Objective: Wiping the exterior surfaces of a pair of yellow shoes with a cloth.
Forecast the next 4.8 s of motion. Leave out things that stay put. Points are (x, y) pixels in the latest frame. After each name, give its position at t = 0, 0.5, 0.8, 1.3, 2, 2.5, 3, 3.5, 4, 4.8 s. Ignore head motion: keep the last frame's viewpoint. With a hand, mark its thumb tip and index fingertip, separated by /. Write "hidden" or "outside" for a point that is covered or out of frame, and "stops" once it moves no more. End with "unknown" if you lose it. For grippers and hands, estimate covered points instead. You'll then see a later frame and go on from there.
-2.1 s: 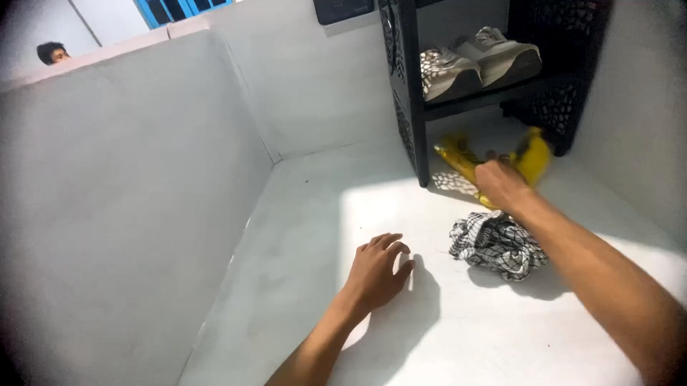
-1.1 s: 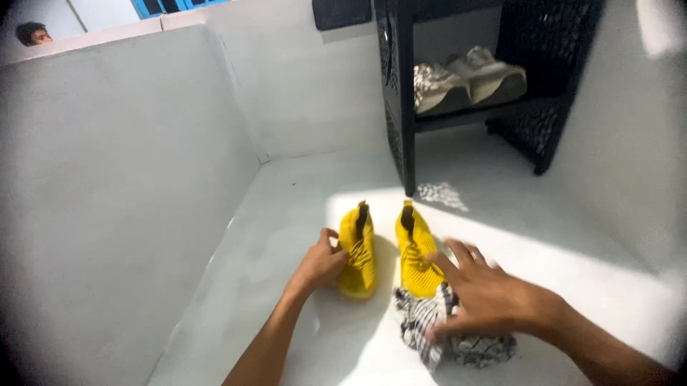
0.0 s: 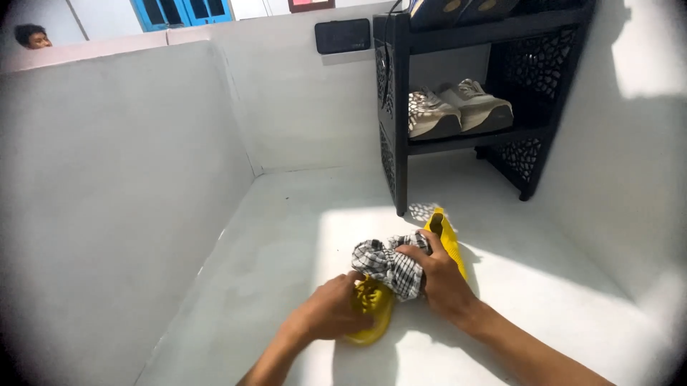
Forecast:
yellow knit shoe: (370, 306) (387, 277) (372, 308) (394, 275) (395, 274) (375, 308) (398, 267) (400, 270) (382, 290) (383, 281)
black and white checkered cloth: (391, 265) (372, 332) (394, 275) (369, 331) (371, 328) (395, 265) (365, 314) (366, 309) (414, 241) (420, 240)
left hand: (371, 323)/(363, 280) (359, 361)/(366, 310) (357, 361)/(361, 290) (355, 355)/(374, 306) (363, 354)/(379, 299) (367, 353)/(361, 285) (361, 351)/(372, 299) (372, 344)/(378, 296) (369, 340)/(359, 278) (365, 314)/(360, 263)
right hand: (415, 266)/(399, 249) (368, 338)/(368, 327) (400, 269)/(391, 243) (373, 365)/(349, 323) (373, 338)/(355, 322) (410, 270)/(397, 247) (368, 320)/(356, 299) (374, 326)/(360, 298) (413, 256)/(416, 230) (429, 249)/(427, 225)

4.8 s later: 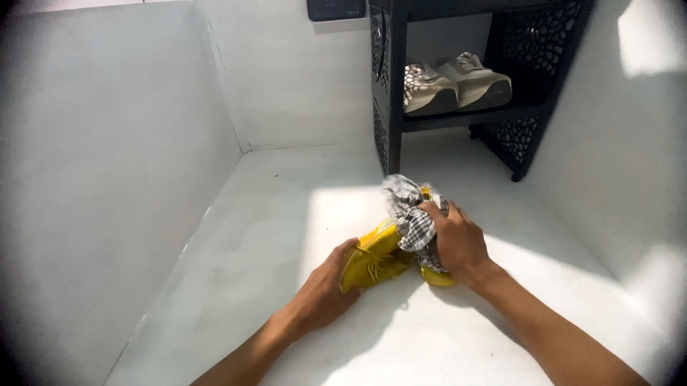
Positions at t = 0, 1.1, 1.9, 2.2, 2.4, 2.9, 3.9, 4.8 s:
yellow knit shoe: (377, 258) (362, 259) (363, 260) (350, 271) (376, 258) (399, 241) (356, 286) (365, 281)
black and white checkered cloth: (414, 218) (396, 234) (385, 234) (379, 255) (417, 228) (366, 290) (376, 262) (378, 249)
left hand: (358, 291)/(354, 241) (359, 297)/(352, 231) (359, 284)/(352, 271) (358, 282)/(364, 273) (365, 292)/(359, 261) (362, 305)/(363, 287) (361, 300)/(368, 280) (359, 303)/(365, 268)
right hand: (423, 228)/(422, 203) (408, 255)/(404, 234) (392, 252)/(394, 224) (394, 268)/(385, 257) (418, 231)/(418, 212) (371, 305)/(361, 290) (386, 291)/(370, 261) (389, 290)/(370, 251)

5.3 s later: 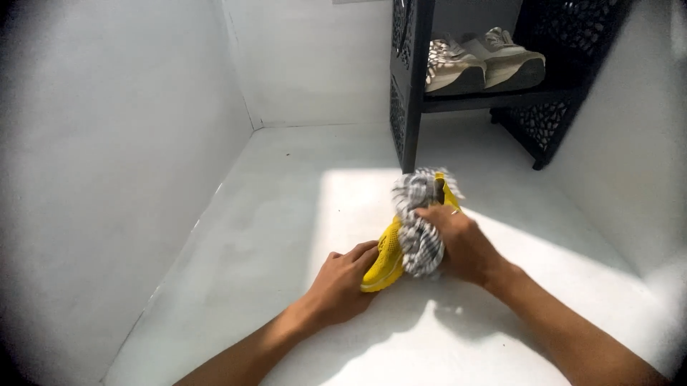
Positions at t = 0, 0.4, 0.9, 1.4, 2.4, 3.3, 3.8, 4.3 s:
yellow knit shoe: (388, 257) (405, 227) (384, 264) (391, 254) (383, 251) (395, 248) (379, 256) (390, 263)
black and white checkered cloth: (418, 223) (368, 280) (402, 229) (410, 220) (413, 215) (425, 210) (387, 243) (410, 230)
left hand: (376, 290)/(384, 249) (381, 293)/(385, 260) (390, 293)/(374, 240) (387, 294)/(369, 245) (379, 294)/(374, 228) (386, 300)/(380, 238) (377, 292)/(365, 234) (385, 306)/(385, 249)
right hand: (419, 254)/(419, 209) (373, 295)/(363, 272) (406, 242)/(411, 219) (412, 231)/(416, 212) (425, 219)/(423, 200) (428, 216)/(439, 189) (388, 257)/(386, 233) (410, 255)/(408, 225)

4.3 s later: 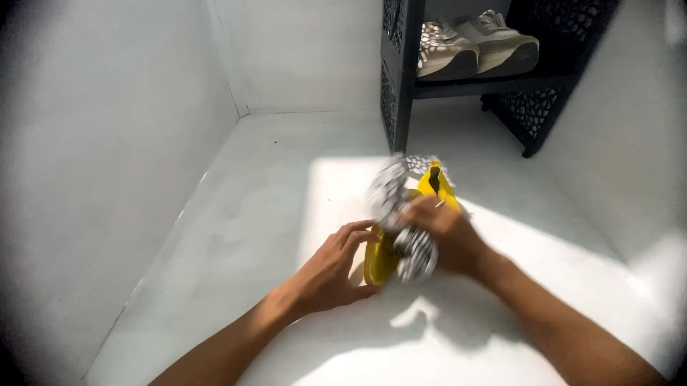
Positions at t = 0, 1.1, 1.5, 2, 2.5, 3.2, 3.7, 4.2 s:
yellow knit shoe: (381, 253) (380, 272) (401, 245) (386, 270) (405, 213) (395, 210) (373, 223) (370, 215)
black and white checkered cloth: (401, 220) (408, 233) (437, 181) (404, 236) (383, 266) (386, 254) (414, 206) (404, 230)
left hand: (376, 295)/(376, 239) (376, 300)/(379, 249) (372, 309)/(398, 284) (381, 313)/(378, 251) (370, 296)/(359, 227) (370, 279)/(349, 216) (363, 252)/(340, 220) (358, 250)/(357, 233)
right hand: (401, 244)/(399, 214) (401, 243)/(408, 204) (430, 194)/(448, 164) (393, 242)/(397, 211) (372, 284)/(367, 244) (378, 265)/(379, 231) (407, 218)/(417, 188) (397, 242)/(394, 211)

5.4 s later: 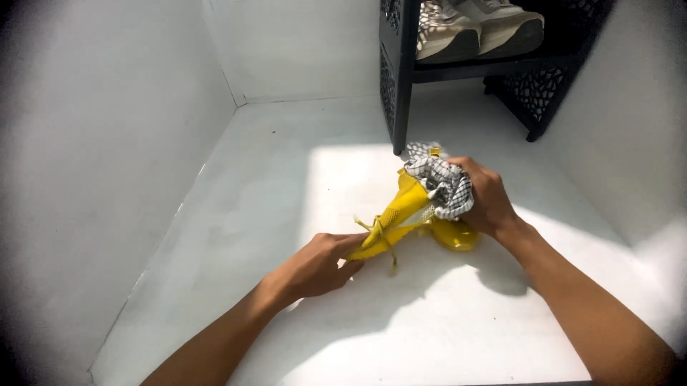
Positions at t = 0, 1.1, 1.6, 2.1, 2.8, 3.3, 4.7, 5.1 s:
yellow knit shoe: (395, 218) (384, 183) (376, 187) (381, 189) (361, 196) (354, 197) (326, 194) (326, 194)
yellow knit shoe: (451, 225) (451, 225) (451, 225) (451, 225) (451, 225) (451, 225) (372, 249) (355, 261)
black and white checkered cloth: (440, 182) (458, 188) (413, 226) (388, 268) (428, 203) (430, 199) (427, 238) (418, 204)
left hand: (361, 264)/(376, 240) (346, 216)/(347, 208) (330, 201)/(346, 197) (338, 208)/(354, 201) (323, 202)/(345, 216) (341, 215)/(334, 235) (386, 273)/(366, 224) (377, 321)/(367, 225)
right hand: (435, 194)/(447, 164) (439, 188)/(446, 171) (385, 239)/(397, 209) (375, 253)/(379, 235) (423, 210)/(451, 176) (432, 203)/(460, 181) (428, 248)/(418, 229) (419, 214)/(415, 205)

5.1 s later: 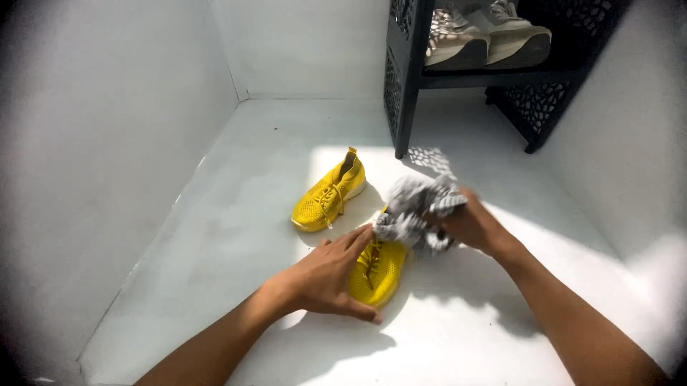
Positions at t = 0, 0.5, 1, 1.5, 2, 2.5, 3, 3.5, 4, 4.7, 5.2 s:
yellow knit shoe: (379, 266) (374, 219) (379, 234) (394, 195) (376, 221) (384, 231) (393, 233) (394, 243) (390, 224) (365, 224) (348, 233)
black and white checkered cloth: (419, 210) (383, 265) (425, 205) (381, 243) (413, 210) (407, 227) (426, 199) (412, 208) (426, 206) (426, 191) (427, 194)
left hand: (376, 325)/(368, 229) (358, 280)/(351, 204) (358, 277)/(364, 213) (355, 250)/(352, 249) (355, 245)/(359, 227) (364, 273)/(367, 245) (366, 271)/(374, 245) (363, 272)/(374, 247) (358, 257)/(359, 236) (363, 253)/(364, 233) (367, 253)/(369, 231)
right hand: (420, 220)/(416, 211) (382, 280)/(370, 254) (432, 221)/(434, 185) (378, 261)/(372, 228) (409, 222)/(407, 197) (397, 240)/(394, 207) (419, 216)/(421, 189) (413, 220)/(413, 193) (429, 214)/(426, 189) (418, 215)/(429, 179) (423, 223)/(428, 184)

